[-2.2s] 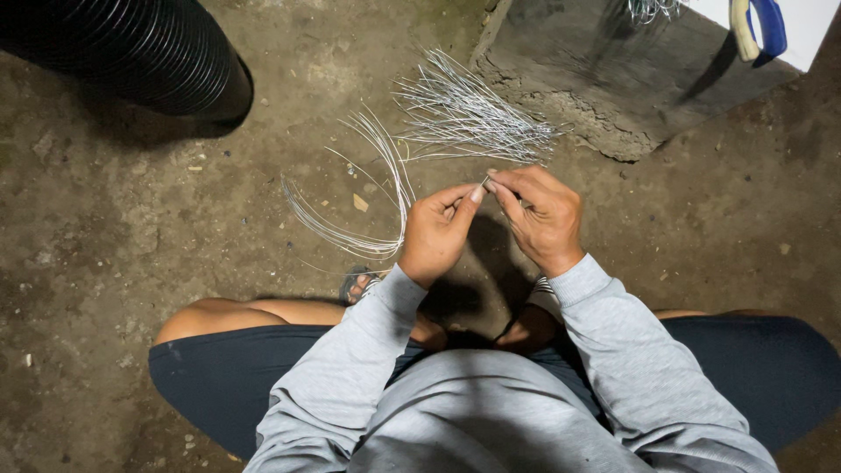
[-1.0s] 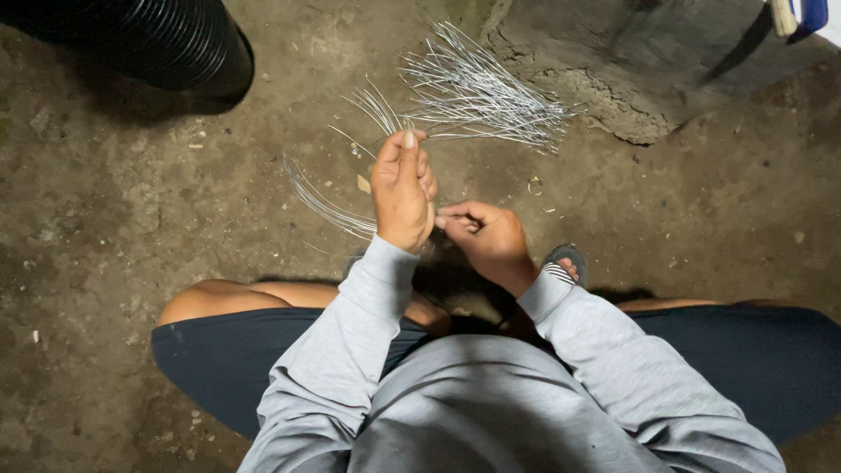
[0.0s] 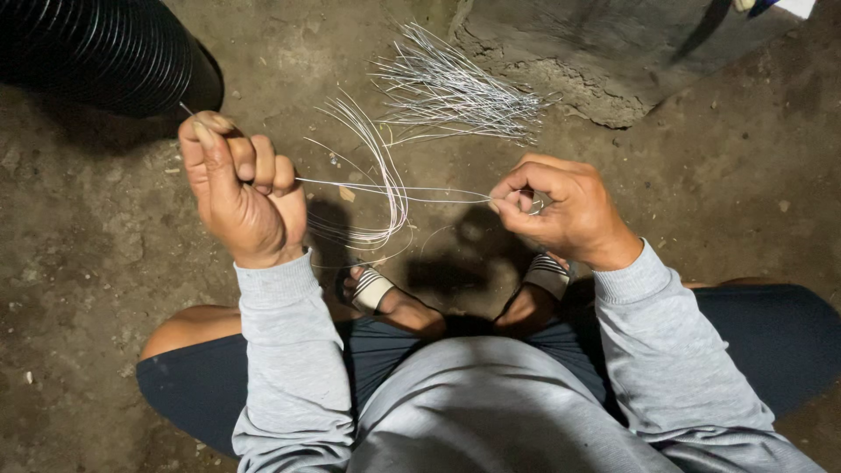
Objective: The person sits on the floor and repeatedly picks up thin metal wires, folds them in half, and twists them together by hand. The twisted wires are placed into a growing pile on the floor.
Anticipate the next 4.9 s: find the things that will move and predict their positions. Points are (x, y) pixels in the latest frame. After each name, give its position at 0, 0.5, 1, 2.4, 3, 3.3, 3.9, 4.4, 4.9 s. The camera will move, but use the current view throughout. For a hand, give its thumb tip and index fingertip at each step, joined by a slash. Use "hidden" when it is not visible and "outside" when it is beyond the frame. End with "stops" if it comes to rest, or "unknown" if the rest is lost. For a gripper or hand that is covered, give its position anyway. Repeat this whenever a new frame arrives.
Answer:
thin metal wire: (374, 192) (380, 160) (431, 163) (458, 181) (474, 200) (487, 202) (489, 212) (484, 205) (478, 201)
left hand: (200, 135)/(226, 139) (245, 120)/(250, 100) (473, 187)/(454, 178) (465, 197)/(468, 198) (475, 203)/(478, 218) (485, 206)/(479, 206) (483, 221)/(488, 237) (483, 220)/(477, 217) (482, 218)/(477, 225)
right hand: (500, 203)/(502, 196) (493, 187)/(491, 190) (491, 182)/(490, 183) (480, 196)/(477, 200) (496, 218)/(488, 208) (505, 204)/(494, 209) (508, 238)/(505, 230) (503, 217)/(499, 224) (496, 223)/(498, 219)

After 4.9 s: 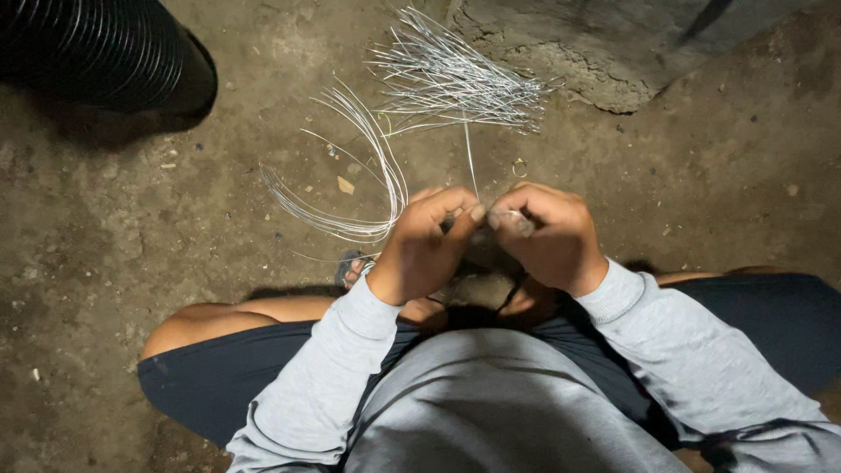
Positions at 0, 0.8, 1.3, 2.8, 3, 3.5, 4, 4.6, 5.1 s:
thin metal wire: (477, 197) (478, 197) (528, 164) hidden hidden hidden hidden hidden hidden
thin metal wire: hidden hidden hidden hidden (450, 195) (522, 144) (523, 126) (493, 153) (458, 269)
left hand: (481, 216)/(475, 223) (474, 206)/(477, 182) (439, 197)/(445, 191) (412, 249)/(411, 239) (436, 211)/(448, 196) (448, 220)/(449, 207) (335, 159)/(287, 129) (310, 157)/(307, 140) (305, 144)/(313, 128)
right hand: (496, 219)/(497, 216) (500, 200)/(503, 209) (638, 127)/(632, 137) (500, 185)/(496, 167) (487, 182)/(493, 170) (517, 140)/(511, 127) (522, 136)/(522, 114) (491, 167)/(488, 147) (454, 223)/(446, 212)

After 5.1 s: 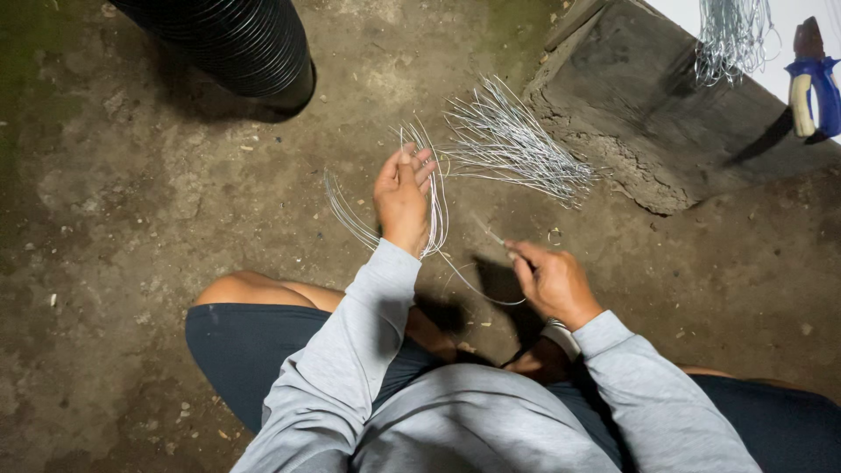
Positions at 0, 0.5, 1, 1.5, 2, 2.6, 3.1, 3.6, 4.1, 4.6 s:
thin metal wire: (506, 302) (492, 222) (534, 206) (480, 232) (480, 218) (469, 204) (473, 188) (508, 190) (527, 220) (531, 226)
left hand: (404, 156)/(411, 145) (486, 185)/(490, 174) (526, 217)/(529, 206) (469, 173)/(485, 171) (422, 138)/(436, 132) (353, 122)/(371, 120) (373, 117)/(387, 105) (548, 232)/(542, 211) (534, 233)/(535, 228) (532, 226)/(531, 222)
right hand: (514, 260)/(508, 248) (503, 246)/(502, 230) (547, 205)/(551, 190) (494, 243)/(495, 223) (513, 243)/(515, 236) (577, 246)/(583, 242) (575, 239)/(574, 237) (566, 228)/(567, 228) (545, 239)/(540, 243) (549, 238)/(541, 242)

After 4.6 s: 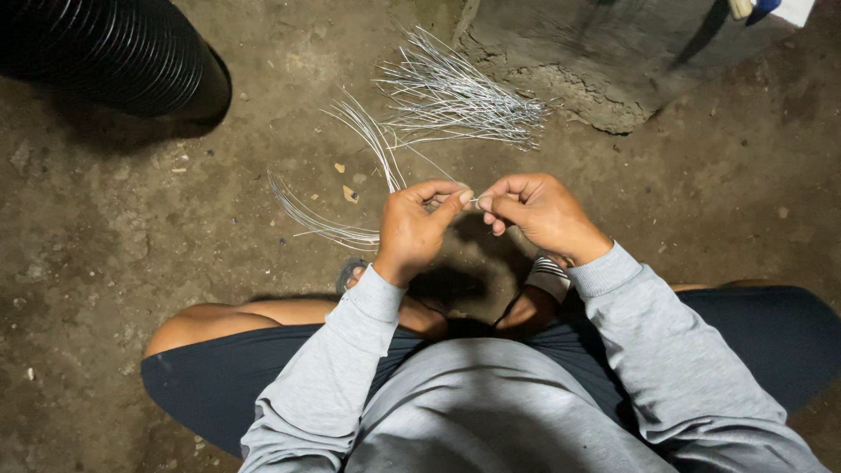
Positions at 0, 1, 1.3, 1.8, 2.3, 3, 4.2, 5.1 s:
thin metal wire: (467, 194) (469, 192) (470, 194) (469, 191) (478, 203) (478, 198) (477, 206) (499, 209)
left hand: (465, 195)/(465, 190) (469, 201)/(471, 200) (468, 202)/(462, 208) (469, 200)/(465, 210) (477, 211)/(474, 210) (474, 209)/(473, 211) (472, 217)/(477, 227) (490, 221)/(490, 213)
right hand: (488, 202)/(482, 208) (486, 203)/(481, 207) (481, 207)/(481, 210) (495, 210)/(489, 196) (497, 209)/(492, 215) (498, 219)/(497, 206) (493, 232)/(499, 224) (522, 211)/(530, 216)

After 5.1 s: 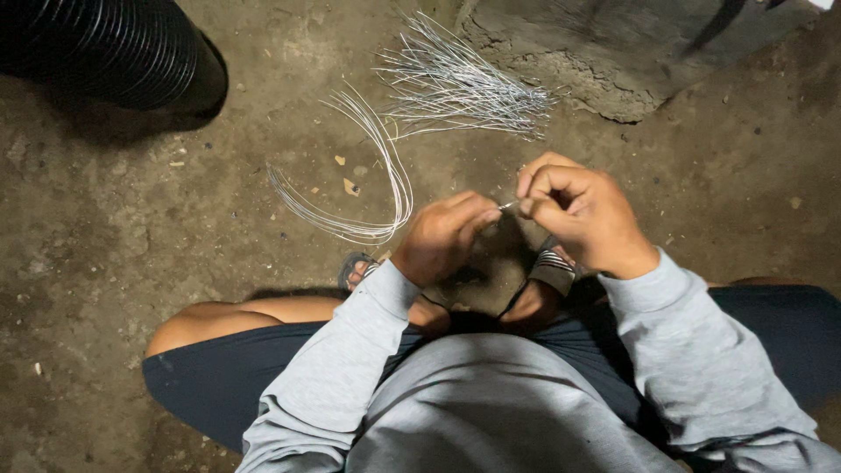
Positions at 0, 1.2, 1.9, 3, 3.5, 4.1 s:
thin metal wire: (505, 206) (559, 154) (558, 112) hidden hidden hidden
thin metal wire: hidden hidden hidden hidden (393, 191) (520, 174)
left hand: (495, 218)/(495, 210) (458, 209)/(459, 200) (389, 232)/(378, 228) (389, 228)/(389, 229) (392, 186)/(389, 190) (475, 242)/(502, 217)
right hand: (528, 208)/(536, 213) (695, 95)/(696, 104) (595, 111)/(595, 112) (485, 201)/(477, 181) (485, 208)/(483, 186) (520, 154)/(511, 135)

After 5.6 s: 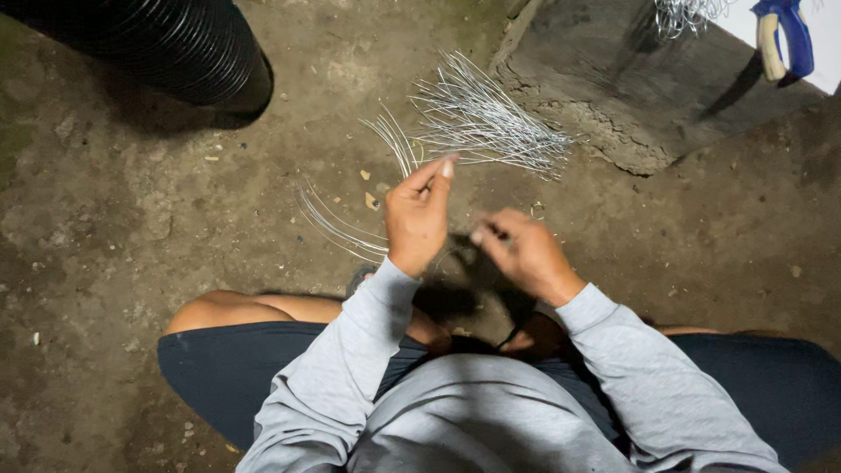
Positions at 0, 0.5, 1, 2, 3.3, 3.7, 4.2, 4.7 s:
thin metal wire: (463, 223) (507, 191) (504, 195) (442, 201) (493, 170) (508, 212) stops
left hand: (447, 169)/(453, 157) (502, 202)/(503, 190) (499, 204)/(502, 195) (361, 129)/(378, 117) (517, 212)/(508, 189) (509, 214)/(511, 206) (506, 211)/(507, 208) (509, 218)/(502, 222)
right hand: (480, 240)/(477, 223) (525, 188)/(531, 169) (522, 191)/(522, 177) (508, 230)/(515, 223) (541, 208)/(537, 206) (522, 219)/(519, 221) (526, 219)/(519, 224) (521, 224)/(520, 225)

